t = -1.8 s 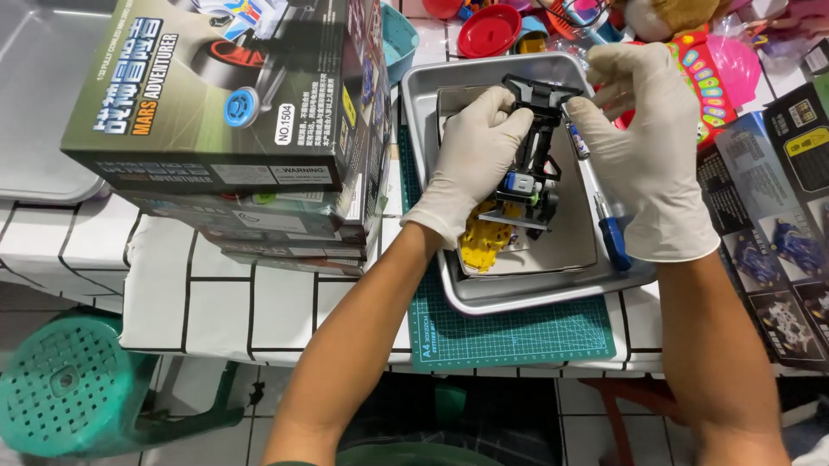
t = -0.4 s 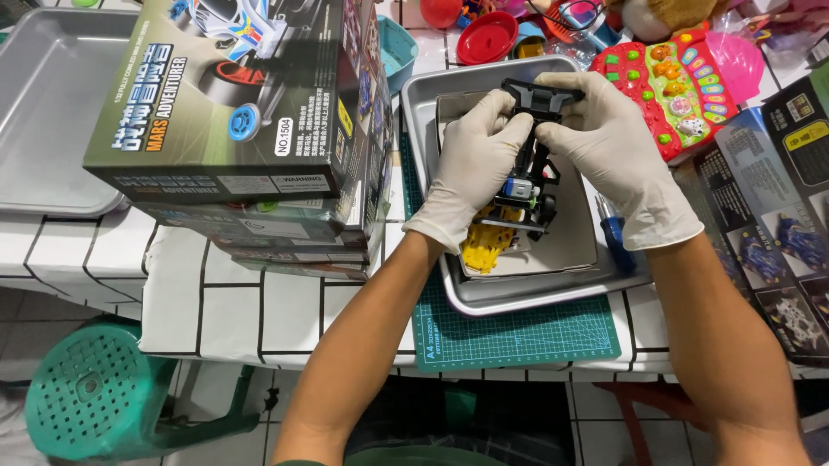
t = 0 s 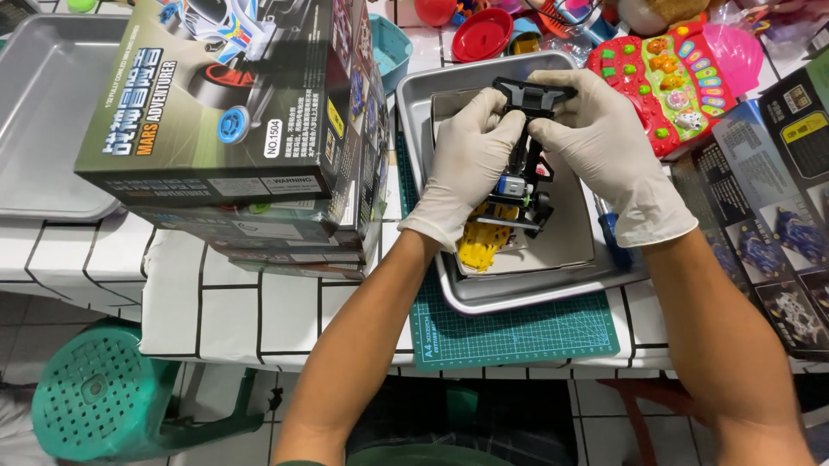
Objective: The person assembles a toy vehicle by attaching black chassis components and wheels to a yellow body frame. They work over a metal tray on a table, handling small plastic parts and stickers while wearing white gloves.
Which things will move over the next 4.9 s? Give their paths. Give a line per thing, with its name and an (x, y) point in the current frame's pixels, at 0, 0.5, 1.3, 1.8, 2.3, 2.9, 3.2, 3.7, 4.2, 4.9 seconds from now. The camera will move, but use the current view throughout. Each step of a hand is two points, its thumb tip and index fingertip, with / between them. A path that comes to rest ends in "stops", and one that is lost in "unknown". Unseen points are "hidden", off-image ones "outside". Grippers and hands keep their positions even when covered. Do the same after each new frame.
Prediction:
black toy car chassis: (523, 155) (522, 155) (521, 157) (520, 130) (469, 90) (465, 90) (476, 101) (496, 124) (517, 129) (531, 133)
small black chassis cover: hidden hidden hidden (540, 221) (535, 222) (545, 158) (550, 121) (567, 108) (543, 122) (538, 83)
left hand: (516, 117)/(503, 131) (514, 118)/(500, 132) (519, 103)/(507, 133) (513, 114)/(506, 81) (459, 92)/(428, 56) (458, 93)/(430, 59) (467, 99)/(439, 62) (501, 111)/(491, 61) (526, 114)/(529, 103) (513, 135)/(525, 45)
right hand: (533, 128)/(532, 80) (532, 137)/(530, 76) (538, 117)/(528, 86) (556, 88)/(570, 49) (546, 221)/(543, 206) (546, 156)/(553, 165) (557, 137)/(557, 133) (549, 118)/(560, 92) (527, 133)/(536, 92) (564, 100)/(560, 62)

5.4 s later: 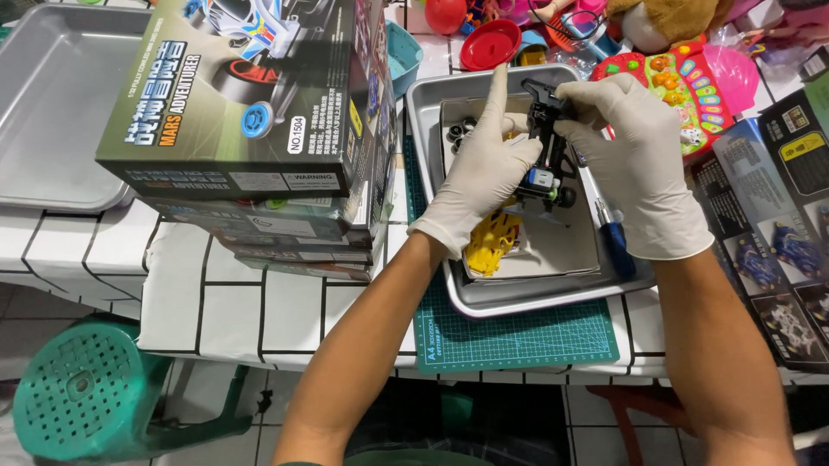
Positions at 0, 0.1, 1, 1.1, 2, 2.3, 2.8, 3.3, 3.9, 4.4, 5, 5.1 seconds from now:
black toy car chassis: (544, 148) (545, 148) (539, 150) (539, 150) (536, 155) (533, 155) (529, 161) (530, 162) (531, 167) (531, 168) (535, 162) (527, 159)
small black chassis cover: (549, 104) (550, 105) (539, 105) (537, 106) (537, 107) (535, 108) (530, 112) (539, 112) (543, 118) (546, 119) (544, 113) (535, 109)
left hand: (532, 144)/(498, 58) (532, 145)/(499, 70) (531, 140)/(523, 98) (532, 141)/(525, 97) (534, 117)/(529, 106) (531, 117)/(530, 111) (523, 116)/(517, 134) (522, 116)/(515, 131) (530, 114)/(515, 140) (534, 118)/(526, 142) (530, 119)/(524, 138) (523, 113)/(516, 132)
right hand: (559, 127)/(561, 92) (560, 128)/(564, 84) (556, 121)/(557, 111) (554, 121)/(555, 110) (559, 122)/(553, 109) (564, 125)/(553, 112) (560, 121)/(546, 118) (556, 117)/(570, 74) (555, 121)/(564, 98) (559, 132)/(559, 103) (560, 117)/(567, 80) (548, 130)/(564, 74)

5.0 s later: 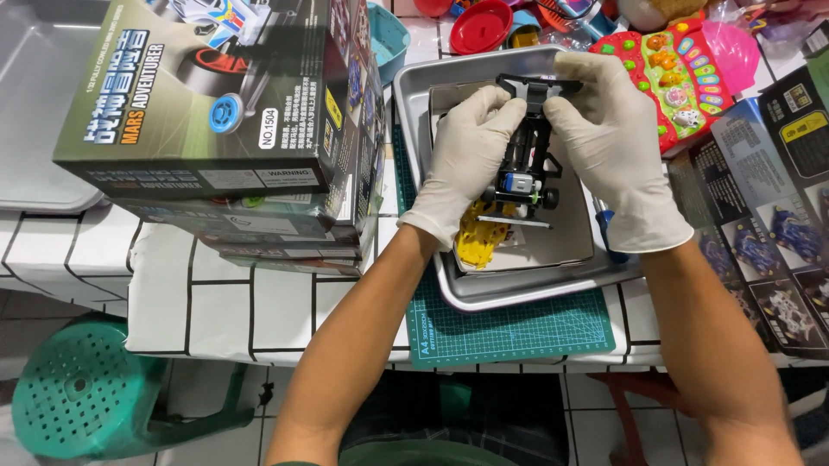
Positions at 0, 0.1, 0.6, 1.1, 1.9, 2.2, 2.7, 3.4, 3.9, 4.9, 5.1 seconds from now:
black toy car chassis: (527, 149) (519, 145) (518, 150) (529, 138) (465, 85) (473, 87) (481, 93) (477, 76) (455, 64) (469, 70) (467, 72)
small yellow plastic part: hidden hidden hidden hidden (507, 115) hidden hidden hidden hidden hidden (516, 131)
left hand: (522, 103)/(516, 123) (514, 97)/(507, 118) (521, 104)/(513, 120) (534, 116)/(538, 91) (452, 77)/(436, 51) (452, 76)/(429, 48) (459, 82)/(446, 51) (452, 71)/(438, 33) (433, 64)/(401, 36) (447, 72)/(431, 35) (448, 75)/(428, 39)
right hand: (553, 100)/(559, 61) (541, 115)/(556, 54) (536, 127)/(538, 83) (548, 104)/(553, 73) (524, 173)/(527, 155) (536, 162)/(532, 148) (534, 166)/(539, 161) (527, 165)/(521, 144) (525, 161)/(519, 158) (525, 128)/(521, 123) (535, 116)/(523, 106)

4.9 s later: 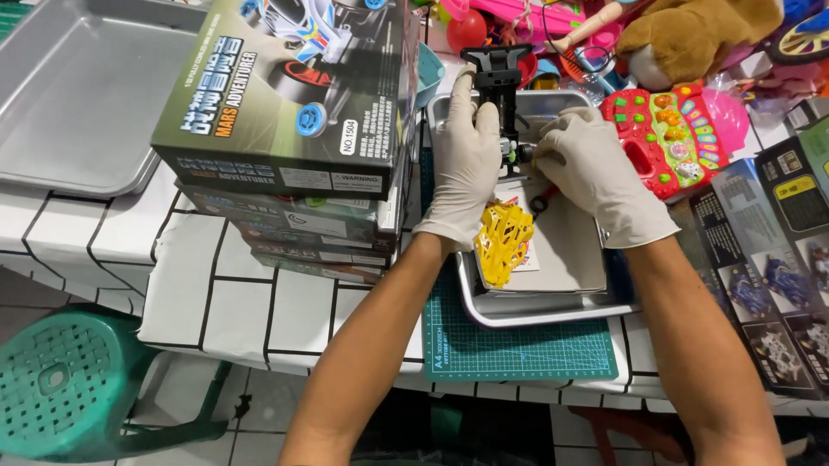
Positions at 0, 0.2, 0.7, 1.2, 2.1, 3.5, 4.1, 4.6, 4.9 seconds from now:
black toy car chassis: (503, 106) (501, 108) (507, 117) (510, 116) (511, 119) (519, 122) (495, 117) (513, 125) (519, 126)
left hand: (483, 106)/(471, 72) (484, 108)/(468, 75) (491, 113)/(477, 81) (494, 114)/(482, 81) (494, 116)/(485, 81) (502, 117)/(491, 83) (477, 110)/(461, 81) (490, 116)/(486, 84) (498, 117)/(495, 84)
right hand: (542, 163)/(538, 158) (554, 154)/(544, 143) (534, 188)/(535, 184) (537, 195)/(535, 184) (547, 172)/(533, 156) (542, 157)/(544, 146) (538, 181)/(540, 176) (542, 187)/(543, 177) (549, 177)/(551, 168)

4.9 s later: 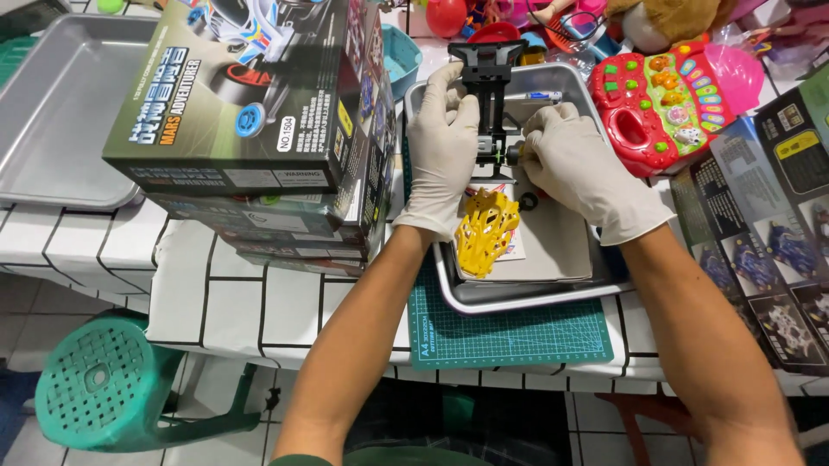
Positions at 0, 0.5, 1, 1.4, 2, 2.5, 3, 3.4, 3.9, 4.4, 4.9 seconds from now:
black toy car chassis: (490, 107) (493, 118) (502, 118) (508, 115) (508, 124) (509, 130) (510, 121) (514, 122) (524, 123) (525, 118) (525, 114)
thin metal axle: hidden (533, 96) (533, 96) (538, 96) hidden hidden (544, 94) (542, 96) (553, 90) stops
left hand: (467, 100)/(461, 67) (471, 103)/(469, 71) (480, 105)/(480, 73) (487, 107)/(489, 71) (490, 112)/(497, 74) (491, 113)/(495, 78) (492, 110)/(490, 75) (497, 112)/(496, 75) (507, 116)/(501, 75) (506, 115)/(500, 73) (509, 114)/(501, 68)
right hand: (533, 157)/(535, 147) (555, 106)/(546, 88) (556, 99)/(540, 91) (558, 94)/(545, 85) (540, 103)/(540, 87) (553, 109)/(537, 96) (549, 98)/(554, 87) (543, 101)/(541, 95) (562, 85)/(561, 82) stops

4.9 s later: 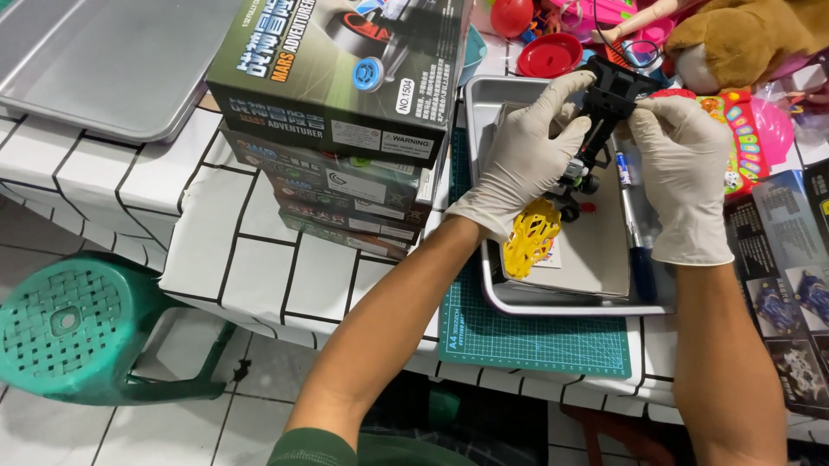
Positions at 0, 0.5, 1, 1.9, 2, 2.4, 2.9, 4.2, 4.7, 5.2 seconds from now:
black toy car chassis: (596, 127) (597, 126) (569, 109) (548, 99) (546, 98) (554, 81) (577, 96) (591, 128) (589, 121) (586, 121)
small black wheel: hidden hidden hidden hidden hidden hidden (583, 122) (629, 106) stops
left hand: (585, 124)/(590, 76) (583, 119)/(586, 82) (546, 97)/(546, 67) (526, 88)/(521, 60) (522, 86)/(518, 60) (525, 76)/(524, 46) (550, 89)/(552, 54) (572, 112)/(581, 82) (570, 109)/(577, 78) (569, 109)/(574, 79)
right hand: (637, 111)/(637, 107) (636, 109)/(634, 111) (582, 160)/(583, 155) (579, 221)/(564, 214) (589, 210)/(569, 212) (543, 158)/(534, 150) (581, 136)/(580, 121) (631, 120)/(647, 100) (624, 120)/(639, 100) (626, 114)/(639, 97)

